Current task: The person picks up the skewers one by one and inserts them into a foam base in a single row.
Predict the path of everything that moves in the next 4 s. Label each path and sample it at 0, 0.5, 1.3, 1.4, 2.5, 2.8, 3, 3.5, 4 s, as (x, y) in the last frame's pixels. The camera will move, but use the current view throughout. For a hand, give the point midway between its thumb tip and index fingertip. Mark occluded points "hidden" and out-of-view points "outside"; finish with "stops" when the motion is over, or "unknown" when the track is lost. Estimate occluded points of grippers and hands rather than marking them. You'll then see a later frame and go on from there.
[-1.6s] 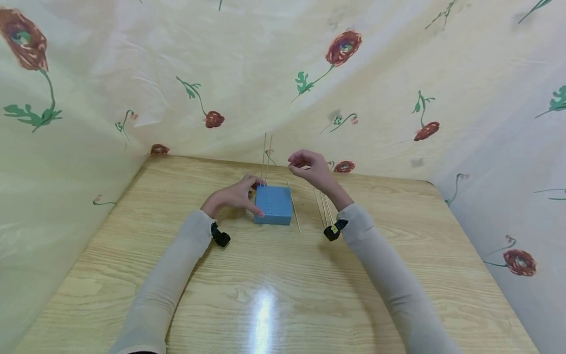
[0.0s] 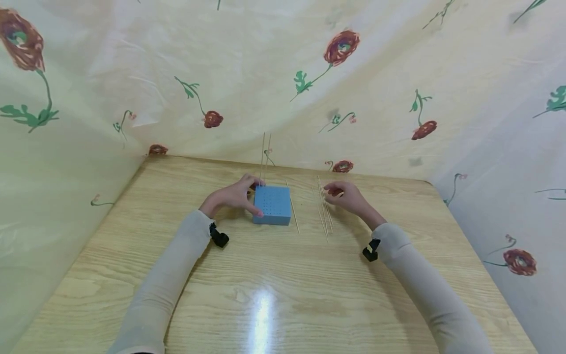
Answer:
thin wooden skewer: (324, 204) (324, 203) (326, 203) (327, 203) (337, 196) (336, 196) (337, 197) (332, 197) (327, 197)
right hand: (335, 193) (334, 196) (338, 198) (338, 198) (347, 196) (349, 199) (350, 200) (350, 201) (350, 205)

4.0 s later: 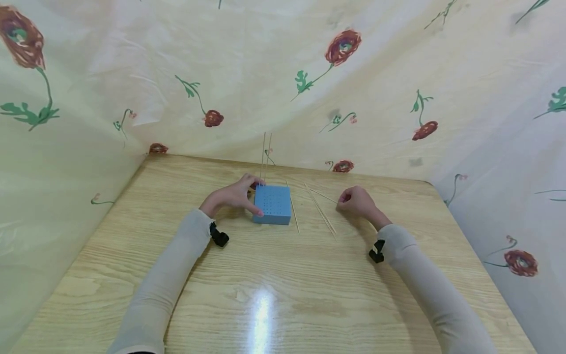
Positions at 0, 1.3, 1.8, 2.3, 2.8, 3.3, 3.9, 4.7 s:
thin wooden skewer: (327, 198) (332, 197) (332, 190) (331, 185) (326, 177) (319, 164) (309, 157) (290, 153)
right hand: (351, 206) (346, 199) (345, 193) (341, 187) (334, 181) (326, 175) (312, 169) (295, 164)

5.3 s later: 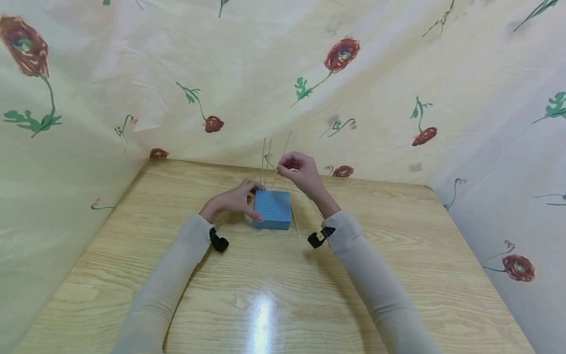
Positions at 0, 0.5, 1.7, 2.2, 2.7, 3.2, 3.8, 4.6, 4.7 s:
thin wooden skewer: (282, 158) (276, 161) (274, 164) stops
right hand: (287, 166) (282, 166) (280, 169) stops

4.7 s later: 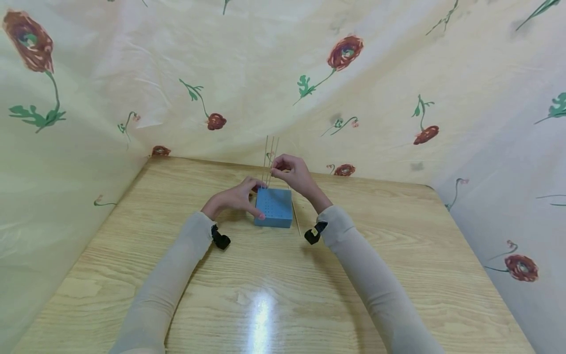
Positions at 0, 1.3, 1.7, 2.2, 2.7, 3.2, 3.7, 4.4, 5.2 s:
thin wooden skewer: hidden (322, 210) (322, 210) (322, 210) (322, 208) (328, 204) (329, 203) (328, 203) (324, 195)
right hand: (280, 169) (295, 173) (316, 183) (327, 198) (328, 204) (336, 202) (341, 203) (344, 207) (337, 198)

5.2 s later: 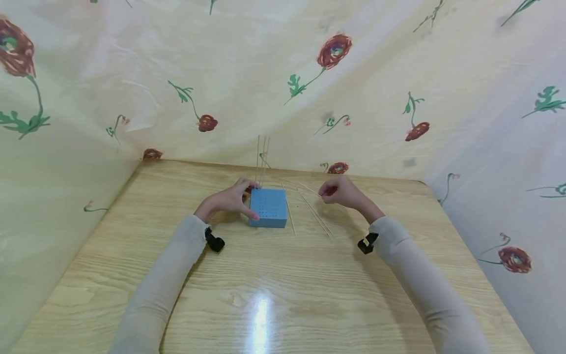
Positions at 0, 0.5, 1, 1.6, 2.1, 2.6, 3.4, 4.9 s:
thin wooden skewer: (318, 194) (315, 187) (306, 174) (300, 164) (290, 161) (282, 160) (276, 159) (273, 163)
right hand: (331, 197) (325, 189) (316, 179) (309, 171) (298, 165) (289, 164) (283, 161) (280, 163)

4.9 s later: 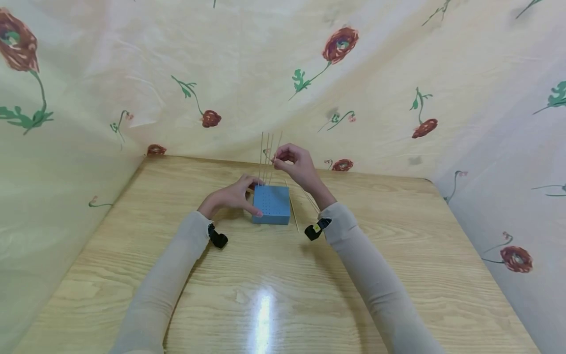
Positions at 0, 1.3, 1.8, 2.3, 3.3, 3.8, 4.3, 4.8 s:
right hand: (283, 160) (283, 161) (281, 162) (281, 162) (292, 168) (311, 182) (324, 195) (324, 201)

